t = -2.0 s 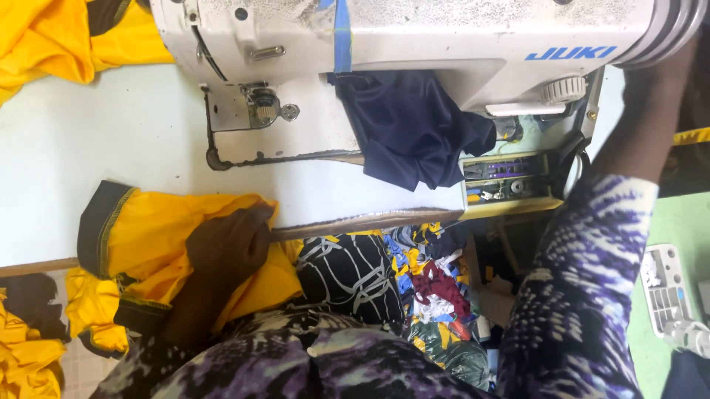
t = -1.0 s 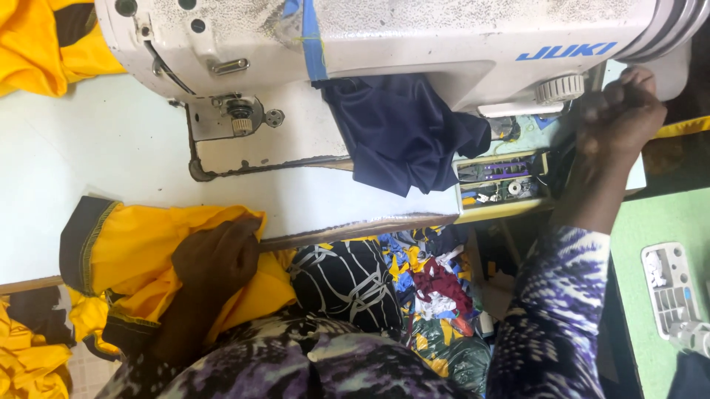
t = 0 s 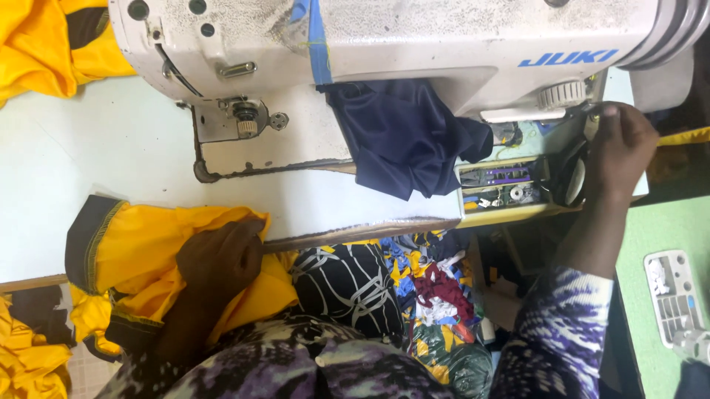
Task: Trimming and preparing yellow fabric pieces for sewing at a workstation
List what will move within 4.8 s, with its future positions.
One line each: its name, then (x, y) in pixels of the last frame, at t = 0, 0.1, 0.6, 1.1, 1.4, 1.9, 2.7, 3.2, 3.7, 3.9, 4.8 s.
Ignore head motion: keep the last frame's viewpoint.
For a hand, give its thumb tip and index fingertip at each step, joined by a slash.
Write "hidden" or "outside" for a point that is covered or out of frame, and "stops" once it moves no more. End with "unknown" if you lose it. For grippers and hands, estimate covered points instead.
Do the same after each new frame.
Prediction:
yellow shirt with dark cuffs: (175, 266) (179, 261) (175, 262) (178, 260) (170, 263) (177, 265) outside (224, 269) (120, 371) outside (157, 295)
left hand: (246, 228)/(260, 222) (246, 228)/(261, 222) (247, 228)/(260, 221) (258, 238)/(260, 229) (254, 234)/(258, 230) (251, 239)/(262, 230) (121, 364)/(132, 350) (258, 304)/(261, 274) outside outside (80, 292)/(90, 286)
right hand: (614, 110)/(594, 109) (624, 102)/(611, 97) (615, 90)/(606, 88) (620, 77)/(625, 72) (603, 101)/(607, 91) (605, 62)/(612, 60) (227, 305)/(193, 241) (274, 221)/(309, 267) (401, 310)/(404, 316) (297, 384)/(266, 342) (289, 247)/(279, 226)

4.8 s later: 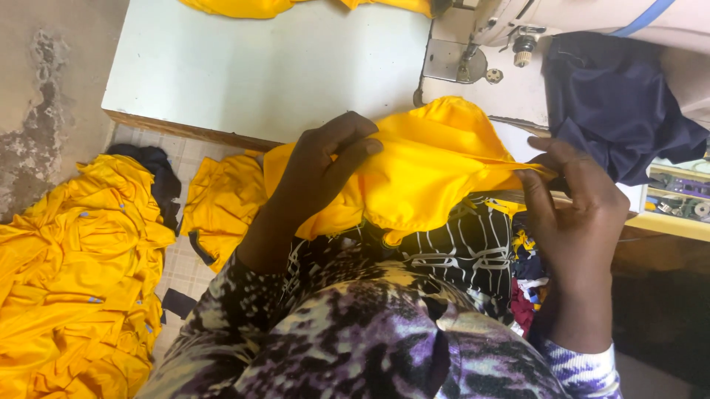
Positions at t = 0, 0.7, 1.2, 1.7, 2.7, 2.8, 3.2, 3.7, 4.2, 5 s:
yellow shirt with dark cuffs: (410, 172) (413, 185) (393, 155) (505, 160) (443, 216) (440, 219) (467, 159) (379, 121) (383, 188) (379, 184)
left hand: (375, 145)/(370, 146) (437, 263)/(446, 264) (523, 56)/(518, 6) (481, 6)/outside (376, 179)/(391, 164) (384, 182)/(397, 172) (367, 20)/(375, 8) (282, 65)/outside (330, 141)/(345, 141) (321, 116)/(330, 133)
right hand: (528, 168)/(538, 144) (522, 146)/(517, 142) (506, 134)/(540, 110) (656, 160)/(644, 92) (555, 198)/(549, 184) (538, 191)/(552, 188) (651, 112)/(637, 127) (627, 103)/(594, 124) (520, 167)/(513, 165) (487, 171)/(501, 177)

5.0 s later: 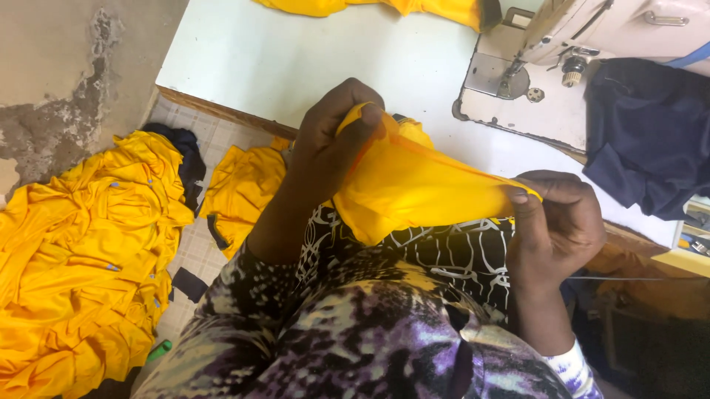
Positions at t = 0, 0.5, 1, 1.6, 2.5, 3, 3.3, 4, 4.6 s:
yellow shirt with dark cuffs: (416, 183) (420, 183) (372, 144) (390, 168) (393, 165) (391, 170) (393, 164) (390, 162) (377, 165)
right hand: (521, 185)/(534, 192) (551, 191)/(537, 196) (461, 195)/(458, 171) (468, 193)/(455, 221) (445, 209)/(456, 222) (459, 222)/(444, 215) (466, 204)/(450, 206) (466, 202)/(453, 207) (456, 206)/(447, 206)

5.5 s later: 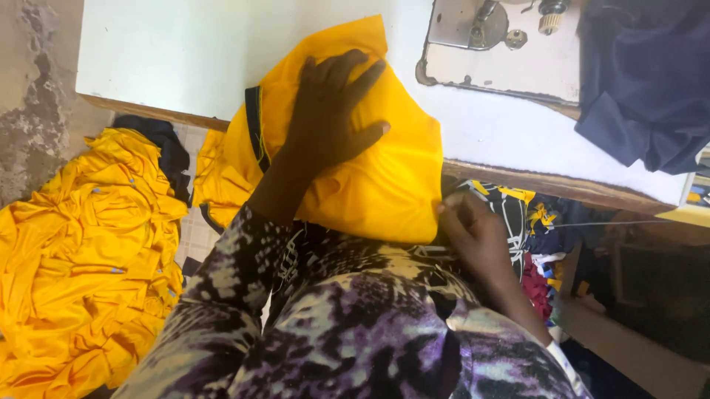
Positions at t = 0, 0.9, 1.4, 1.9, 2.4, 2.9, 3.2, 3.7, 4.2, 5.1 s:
yellow shirt with dark cuffs: (349, 144) (349, 140) (348, 136) (344, 144) (337, 141) (329, 132) (329, 133) (328, 130) (324, 146) (321, 156)
black-handled scissors: hidden hidden hidden hidden (552, 267) (499, 226) (502, 242) (468, 200) (463, 211) (426, 186)
left hand: (384, 128)/(379, 70) (383, 134)/(371, 61) (388, 135)/(375, 60) (389, 137)/(367, 60) (386, 145)/(361, 64) (384, 144)/(356, 62) (385, 143)/(357, 61) (385, 143)/(357, 59) (386, 163)/(347, 81) (351, 118)/(326, 74)
right hand: (442, 209)/(447, 219) (440, 196)/(461, 140) unknown

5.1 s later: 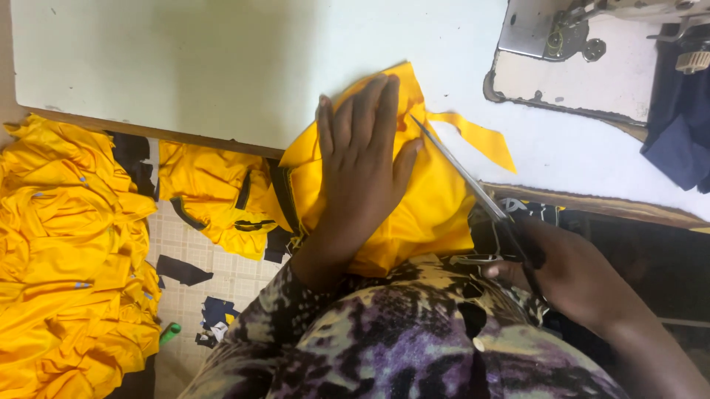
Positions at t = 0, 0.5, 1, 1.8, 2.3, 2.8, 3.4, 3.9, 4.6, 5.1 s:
yellow shirt with dark cuffs: (383, 183) (371, 178) (372, 181) (393, 194) (395, 260) (489, 267) (585, 295) outside (501, 132) (529, 133)
black-handled scissors: (494, 208) (465, 200) (484, 210) (569, 245) outside hidden hidden hidden hidden outside
narrow yellow fabric strip: (479, 137) (479, 137) (479, 137) (604, 129) (649, 192) (649, 192) hidden hidden hidden hidden
pile of navy fabric pieces: (680, 116) (680, 116) (680, 116) (680, 116) (680, 116) (680, 116) (680, 116) (680, 116) (680, 116) outside
left hand: (418, 135)/(395, 84) (421, 137)/(390, 83) (421, 141)/(392, 85) (415, 148)/(412, 89) (360, 284)/(348, 276) (516, 215)/(512, 179) (581, 354)/(564, 344) outside (549, 154)/(572, 96) (546, 156)/(582, 98)
right hand: (485, 266)/(499, 245) (454, 238)/(452, 231) (471, 258)/(476, 253) (553, 272)/(532, 301) outside outside (699, 227)/outside outside (594, 77)/(613, 70) outside

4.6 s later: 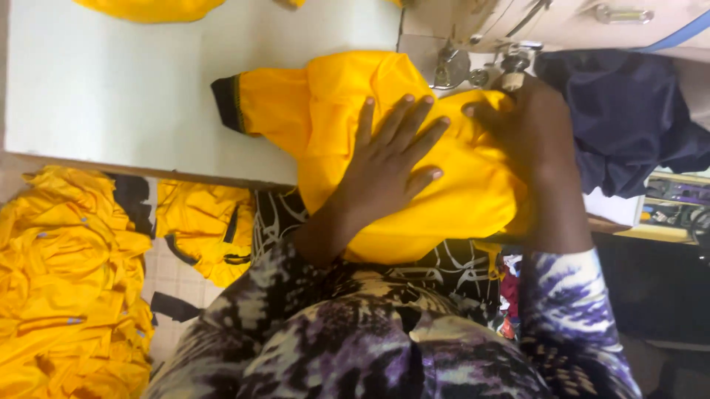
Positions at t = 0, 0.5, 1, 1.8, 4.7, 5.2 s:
navy collar band: hidden hidden outside (412, 280) (427, 192) (428, 193)
pile of navy fabric pieces: (627, 120) (649, 121) (611, 151) (665, 111) (616, 112) (616, 112)
left hand: (440, 171)/(446, 121) (432, 172)/(445, 122) (423, 183)/(436, 137) (425, 267)/(384, 281) (425, 115)/(416, 112) (427, 115)/(418, 114)
right hand: (470, 105)/(488, 98) (590, 51)/(596, 51) outside (581, 69)/(602, 31) unknown

